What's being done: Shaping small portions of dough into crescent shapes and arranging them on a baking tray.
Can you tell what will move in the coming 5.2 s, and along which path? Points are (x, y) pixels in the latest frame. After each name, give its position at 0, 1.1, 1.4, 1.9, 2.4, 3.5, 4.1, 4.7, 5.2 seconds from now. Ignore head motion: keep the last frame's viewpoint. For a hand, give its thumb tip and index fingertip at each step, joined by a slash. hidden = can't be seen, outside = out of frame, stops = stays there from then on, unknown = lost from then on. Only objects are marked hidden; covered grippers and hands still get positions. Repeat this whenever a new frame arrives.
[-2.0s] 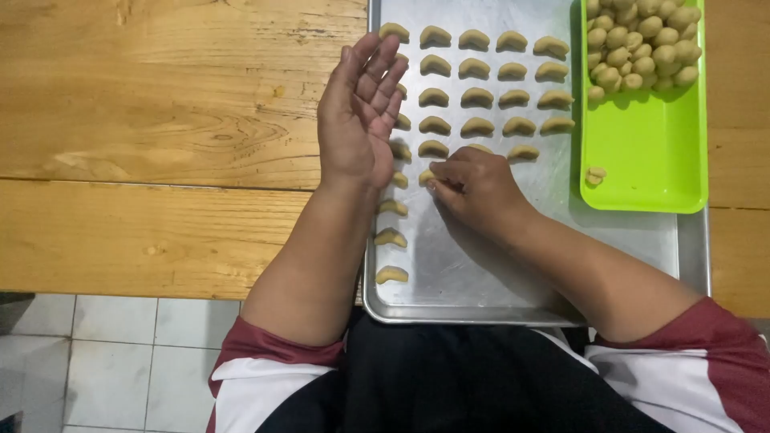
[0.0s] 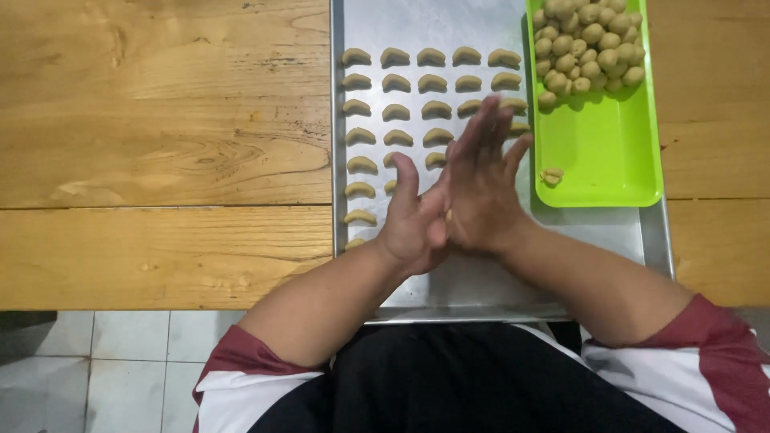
green plastic tray: (594, 96) (594, 96) (594, 96) (594, 96) (594, 96) (594, 96) (594, 96) (593, 138) (609, 172)
small dough piece: (449, 215) (438, 211) (435, 210) (431, 208) hidden (392, 220) (407, 215) stops
left hand: (393, 157)/(484, 137) (409, 273)/(445, 148) (372, 150)/(474, 137) (396, 146)/(418, 105) (437, 173)/(435, 118) (295, 110)/(336, 80) (389, 131)/(408, 104) (550, 205)/(529, 164) (558, 234)/(530, 172)
right hand: (421, 255)/(470, 138) (437, 221)/(478, 100) (469, 225)/(456, 122) (433, 214)/(423, 199) (437, 198)/(447, 219) (400, 227)/(397, 213) (498, 212)/(491, 187) (579, 258)/(583, 245) (569, 185)/(615, 88)

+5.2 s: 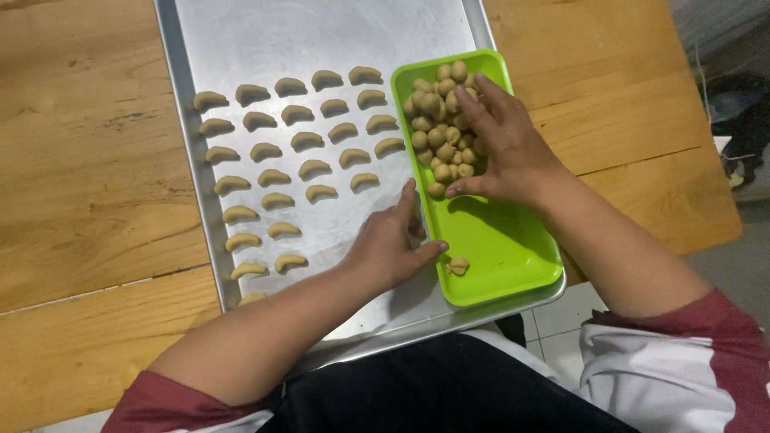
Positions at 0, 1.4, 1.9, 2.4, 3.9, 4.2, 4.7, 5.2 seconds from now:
green plastic tray: (475, 177) (467, 175) (467, 175) (467, 175) (467, 175) (467, 175) (473, 173) (493, 179)
large handful of dough balls: (479, 135) (430, 251) (386, 290) stops
small handful of dough balls: hidden hidden hidden (449, 211) (424, 256) stops
left hand: (443, 247)/(411, 187) (330, 186)/(331, 150) (336, 190)/(334, 158) (353, 222)/(352, 183) (367, 246)/(373, 209) (362, 243)/(367, 205) (435, 217)/(418, 203) (450, 209)/(426, 216)
right hand: (448, 193)/(460, 95) (428, 282)/(401, 238) (433, 252)/(415, 244) (446, 243)/(444, 183) (427, 240)/(442, 232) (448, 264)/(455, 236) (533, 234)/(554, 212) (564, 237)/(576, 240)

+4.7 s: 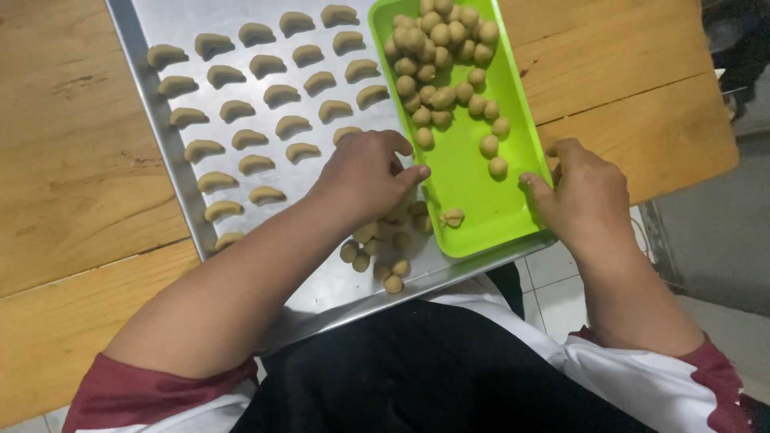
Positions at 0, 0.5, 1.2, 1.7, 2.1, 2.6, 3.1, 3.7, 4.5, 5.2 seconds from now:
green plastic tray: (462, 118) (482, 123) (581, 81) (572, 64) stops
small dough piece: hidden hidden hidden hidden (387, 188) (291, 219) (302, 217) hidden hidden hidden
left hand: (424, 168)/(405, 156) (439, 159)/(415, 169) (545, 111)/(524, 110) (429, 100)/(419, 116) (241, 127)/(300, 114) (211, 144)/(292, 127) (200, 173)/(298, 111) (207, 177)/(309, 119) (248, 229)/(318, 154) (232, 169)/(307, 124)
right hand: (527, 180)/(548, 155) (559, 180)/(572, 182) (640, 135)/(654, 138) (521, 164)/(524, 142) (388, 191)/(378, 179) (271, 266)/(223, 132) (286, 271)/(273, 122) (293, 289)/(277, 152) (290, 267)/(285, 102) (296, 308)/(271, 156)

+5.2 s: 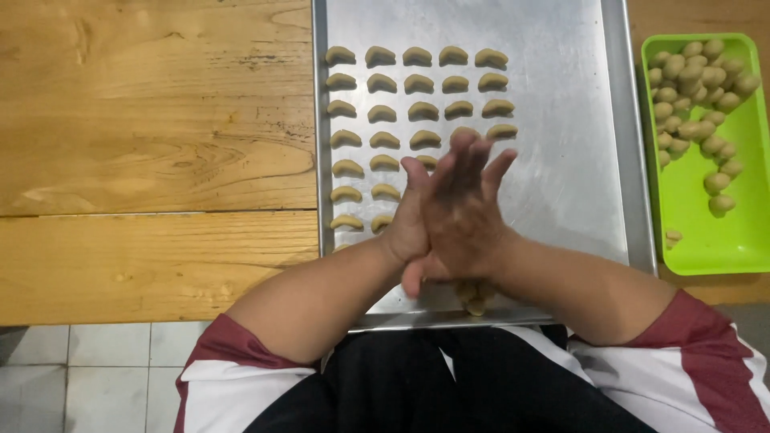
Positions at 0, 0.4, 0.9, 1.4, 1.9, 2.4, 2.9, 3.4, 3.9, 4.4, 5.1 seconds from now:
small dough piece: hidden hidden (446, 218) (440, 217) (434, 217) (428, 216) (420, 211) (417, 186) (418, 191) stops
left hand: (398, 159)/(472, 138) (388, 249)/(439, 156) (383, 158)/(472, 133) (389, 196)/(455, 135) (379, 169)/(460, 139) (356, 146)/(469, 116) (391, 157)/(425, 104) (373, 171)/(379, 87) (328, 113)/(344, 81) (352, 117)/(358, 83) (395, 131)/(426, 108)
right hand: (417, 295)/(455, 156) (421, 286)/(455, 153) (428, 231)/(472, 127) (421, 285)/(447, 153) (410, 259)/(451, 127) (433, 261)/(457, 112) (432, 221)/(428, 202) (424, 194)/(423, 174) (426, 198)/(427, 188) (458, 193)/(462, 172) (521, 219)/(516, 199)

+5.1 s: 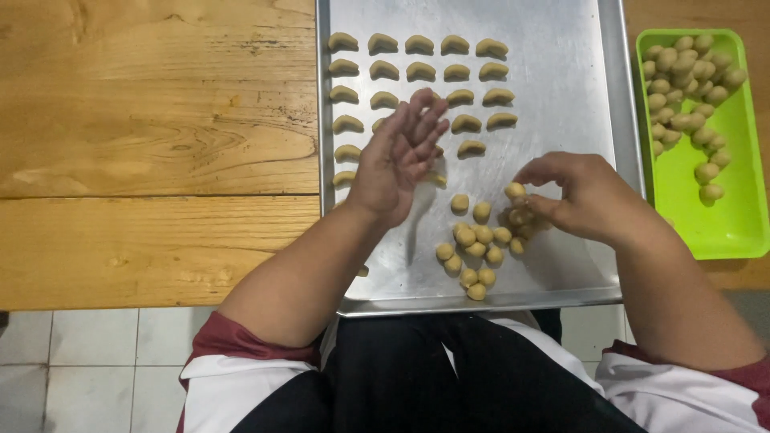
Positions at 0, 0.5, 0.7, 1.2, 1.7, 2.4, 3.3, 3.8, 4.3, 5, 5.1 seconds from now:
small handful of dough balls: (520, 221) (530, 208) stops
small dough piece: (515, 191) (467, 203) (441, 209) (445, 203) (448, 198) hidden (431, 210) (423, 197) (424, 205) (425, 212) (424, 211)
left hand: (402, 109)/(431, 91) (407, 121)/(493, 119) (405, 134)/(505, 133) (393, 230)/(453, 142) (387, 143)/(473, 125) (383, 149)/(464, 124) (393, 145)/(470, 125) (361, 133)/(438, 102) (456, 183)/(437, 92) (338, 113)/(354, 76) (343, 113)/(358, 77)
right hand: (521, 204)/(516, 185) (414, 258)/(421, 123) (418, 245)/(445, 116) (420, 267)/(457, 135) (424, 204)/(480, 107) (440, 222)/(485, 94) (414, 246)/(458, 122) (431, 208)/(427, 180) (440, 194)/(438, 198) (427, 219)/(430, 206) (428, 219)/(430, 206)

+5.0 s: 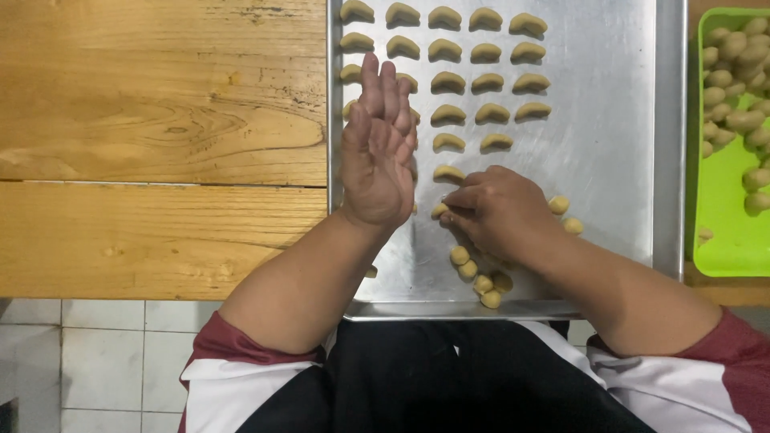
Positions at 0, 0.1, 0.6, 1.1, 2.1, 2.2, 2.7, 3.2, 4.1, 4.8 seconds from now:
small dough piece: hidden hidden (474, 203) (428, 186) hidden hidden hidden hidden (463, 209) (460, 210)
left hand: (353, 107)/(371, 58) (358, 106)/(376, 60) (373, 104)/(406, 62) (413, 107)/(479, 106) (398, 247)/(454, 148) (393, 129)/(491, 122) (422, 139)/(517, 140) (414, 141)/(485, 134) (399, 149)/(497, 113) (394, 143)/(491, 114)
right hand: (443, 219)/(447, 204) (444, 219)/(447, 203) (485, 208)/(483, 214) (423, 202)/(428, 172) (430, 265)/(477, 127) (433, 271)/(478, 132) (429, 281)/(491, 131) (418, 324)/(451, 188) (446, 226)/(516, 103) (459, 228)/(520, 81)

